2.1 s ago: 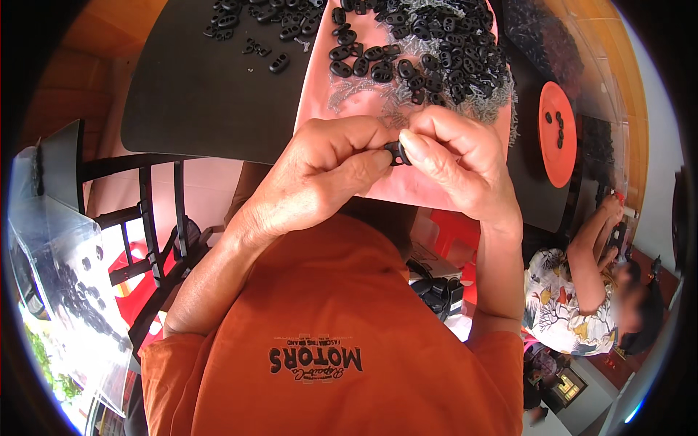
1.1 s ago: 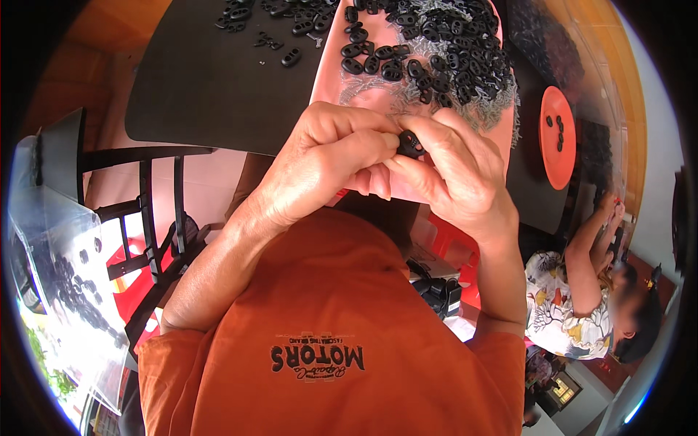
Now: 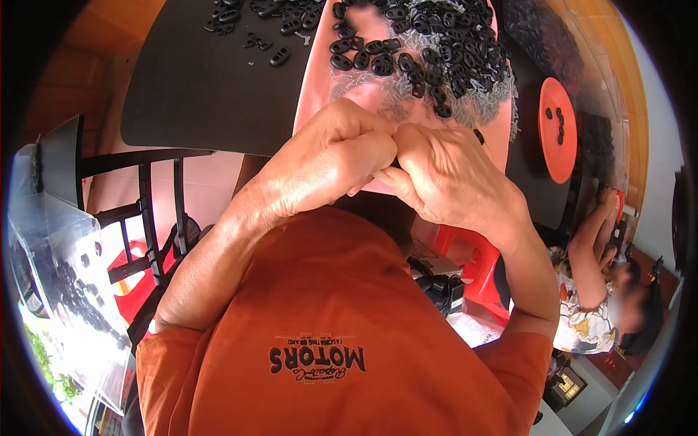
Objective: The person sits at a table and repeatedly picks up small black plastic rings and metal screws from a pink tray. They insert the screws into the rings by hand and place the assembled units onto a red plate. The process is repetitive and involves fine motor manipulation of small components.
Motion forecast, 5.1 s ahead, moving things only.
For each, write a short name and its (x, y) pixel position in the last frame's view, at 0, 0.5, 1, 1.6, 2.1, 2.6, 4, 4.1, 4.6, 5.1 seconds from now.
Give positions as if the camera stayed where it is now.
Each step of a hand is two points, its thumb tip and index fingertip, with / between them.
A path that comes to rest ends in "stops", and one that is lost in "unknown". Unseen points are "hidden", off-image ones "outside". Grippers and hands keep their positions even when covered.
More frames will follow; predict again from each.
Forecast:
black plastic cord lock: (395, 160) (404, 162) (458, 150) hidden hidden hidden hidden hidden hidden hidden
left hand: (372, 154)/(363, 179) (383, 151)/(374, 180) (388, 152)/(378, 180) (384, 160)/(369, 186) (381, 165)/(366, 189) (382, 162)/(365, 187) (385, 156)/(370, 182) (387, 159)/(373, 183) (385, 158)/(372, 182) (392, 154)/(376, 181)
right hand: (380, 173)/(409, 158) (418, 149)/(408, 159) (472, 144)/(470, 156) (497, 104)/(497, 95) (450, 104)/(458, 102) (448, 95)/(458, 96) (438, 103)/(438, 96) (437, 107)/(439, 102) (431, 97)/(435, 95) (416, 85)/(422, 84)

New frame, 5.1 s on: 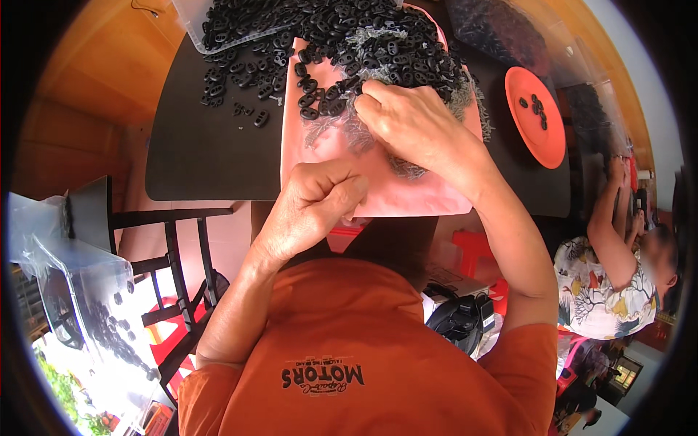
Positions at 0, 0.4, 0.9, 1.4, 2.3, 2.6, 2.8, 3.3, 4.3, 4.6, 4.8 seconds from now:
black plastic ring insert: hidden (370, 131) (348, 160) (358, 195) (364, 194) (358, 193) (368, 190) (368, 189) (353, 177) (348, 170) (351, 175)
left hand: (362, 180)/(354, 206) (359, 168)/(359, 189) (340, 161)/(350, 186) (350, 191)/(349, 204) (356, 183)/(362, 202) (349, 179)/(361, 202) (356, 190)/(363, 204) (347, 195)/(352, 200) (339, 183)/(349, 188) (330, 176)/(360, 170) (338, 176)/(354, 182)
right hand: (379, 116)/(384, 114) (378, 136)/(378, 131) (360, 165)/(359, 162) (364, 192)/(386, 199) (360, 209)/(376, 189) (339, 205)/(364, 186) (354, 188)/(382, 185) (362, 143)/(355, 135) (378, 140)/(380, 134) (375, 163)/(373, 155) (375, 168)/(376, 157)

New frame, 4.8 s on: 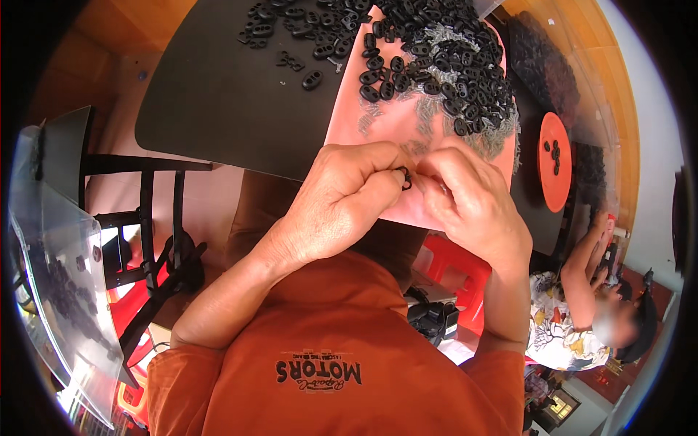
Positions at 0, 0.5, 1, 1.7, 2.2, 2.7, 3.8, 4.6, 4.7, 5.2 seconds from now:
black plastic ring insert: (405, 178) (402, 172) (404, 173) (417, 170) (419, 174) (419, 176) (420, 179) stops
left hand: (391, 175)/(403, 185) (389, 172)/(414, 174) (389, 172)/(416, 180) (409, 173)/(409, 182) (412, 178)/(406, 184) (413, 181)/(409, 183) (413, 185)/(414, 188) (415, 184)/(405, 192) stops
right hand: (425, 176)/(434, 167) (434, 178)/(424, 166) (442, 178)/(438, 163) (440, 166)/(436, 166) (435, 166)/(436, 166) (433, 165)/(436, 167) (435, 179)/(434, 172) (422, 166)/(437, 180) (421, 168)/(434, 180) (426, 173)/(437, 182)

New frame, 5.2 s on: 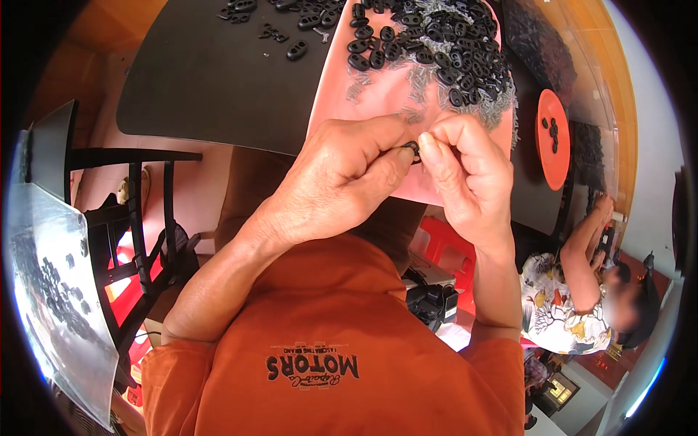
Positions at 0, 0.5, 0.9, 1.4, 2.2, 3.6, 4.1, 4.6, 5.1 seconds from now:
black plastic ring insert: (412, 152) (412, 158) (411, 155) (408, 155) (401, 143) (389, 135) (399, 145) (404, 146) (410, 144)
small metal spring: hidden (420, 156) (422, 152) (420, 152) (414, 139) (401, 126) hidden hidden hidden
black oval plastic housing: hidden hidden hidden (357, 59) (387, 108) hidden (425, 134) (428, 136) (417, 139)
left hand: (404, 153)/(403, 163) (406, 155)/(404, 162) (401, 155)/(397, 165) (402, 154)/(398, 164) (394, 144)/(396, 161) (375, 129)/(387, 155) (390, 137)/(387, 164) (396, 143)/(385, 167) (400, 146)/(391, 167)
right hand: (420, 142)/(432, 151) (427, 143)/(426, 150) (387, 61)/(391, 52) (361, 61)/(379, 57) (396, 100)/(382, 94) (403, 138)/(397, 147) (435, 120)/(426, 142) (431, 124)/(436, 144) (424, 128)/(430, 144)

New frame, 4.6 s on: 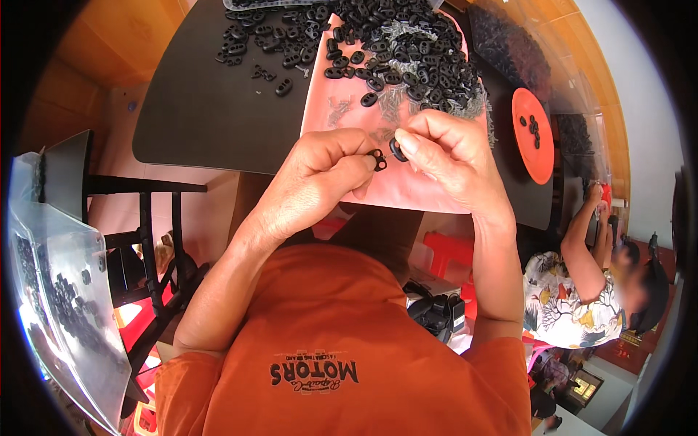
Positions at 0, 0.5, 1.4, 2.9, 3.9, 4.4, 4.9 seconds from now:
black plastic ring insert: (377, 160) (382, 158) (382, 159) (377, 185) (381, 187) (402, 205) (510, 145)
black oval plastic housing: (398, 149) (389, 153) (388, 153) (379, 181) (386, 183) (404, 203) (512, 143)
left hand: (371, 159)/(363, 180) (375, 160)/(368, 179) (368, 157)/(375, 177) (361, 173)/(352, 198) (366, 175)/(353, 196) (414, 223)/(397, 192) (436, 244)/(424, 222)
right hand: (399, 138)/(407, 155) (393, 143)/(402, 156) (368, 180)/(392, 143) (359, 202)/(400, 182) (400, 173)/(402, 187) (415, 193)/(411, 212) (520, 145)/(508, 157)

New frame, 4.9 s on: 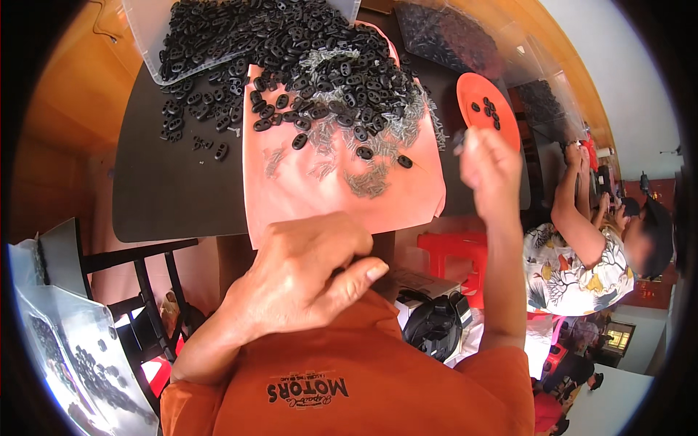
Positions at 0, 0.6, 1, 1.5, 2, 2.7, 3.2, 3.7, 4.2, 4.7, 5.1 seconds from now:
black plastic ring insert: hidden hidden hidden hidden hidden hidden (314, 189) (318, 202) (323, 202) (331, 203) (332, 204)
left hand: (380, 271)/(365, 252) (325, 417)/(317, 411) (330, 245)/(341, 233) (325, 212)/(321, 221) (329, 204)/(323, 217) (289, 172)/(309, 188) (305, 197)/(307, 214) (308, 199)/(312, 211) (315, 216)/(318, 213) (318, 209)/(322, 211) (319, 206)/(323, 212)
right hand: (467, 138)/(459, 153) (391, 138)/(391, 131) (323, 146)/(320, 135) (293, 114)/(293, 108) (293, 114)/(292, 108) (307, 191)/(298, 169) (327, 179)/(325, 172) (325, 204)/(338, 208) (326, 189)/(341, 191) (324, 124)/(315, 118) (312, 142)/(295, 137)

